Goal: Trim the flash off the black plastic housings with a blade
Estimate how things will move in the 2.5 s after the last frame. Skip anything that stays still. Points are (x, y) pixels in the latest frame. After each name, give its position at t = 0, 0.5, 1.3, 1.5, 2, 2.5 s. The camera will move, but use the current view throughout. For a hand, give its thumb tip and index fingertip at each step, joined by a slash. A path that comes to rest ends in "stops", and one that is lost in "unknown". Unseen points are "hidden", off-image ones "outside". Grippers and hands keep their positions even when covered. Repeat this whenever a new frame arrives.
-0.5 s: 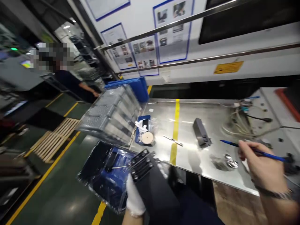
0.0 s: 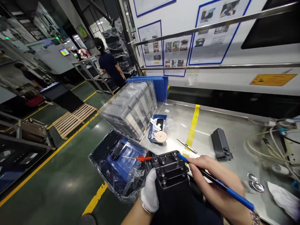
black plastic housing: (174, 191) (169, 192) (161, 194) (158, 195) (157, 192) (154, 190)
blue pen-style trimming blade: (216, 181) (197, 180) (168, 176) (173, 185) (169, 198) (178, 198)
orange-handled thin metal tool: (141, 159) (136, 160) (129, 163) (128, 164) (129, 162) (128, 161)
right hand: (192, 165)/(187, 163) (178, 168)/(174, 167) (154, 170)/(151, 168) (156, 173)/(151, 173) (155, 184)/(148, 185) (165, 185)/(158, 183)

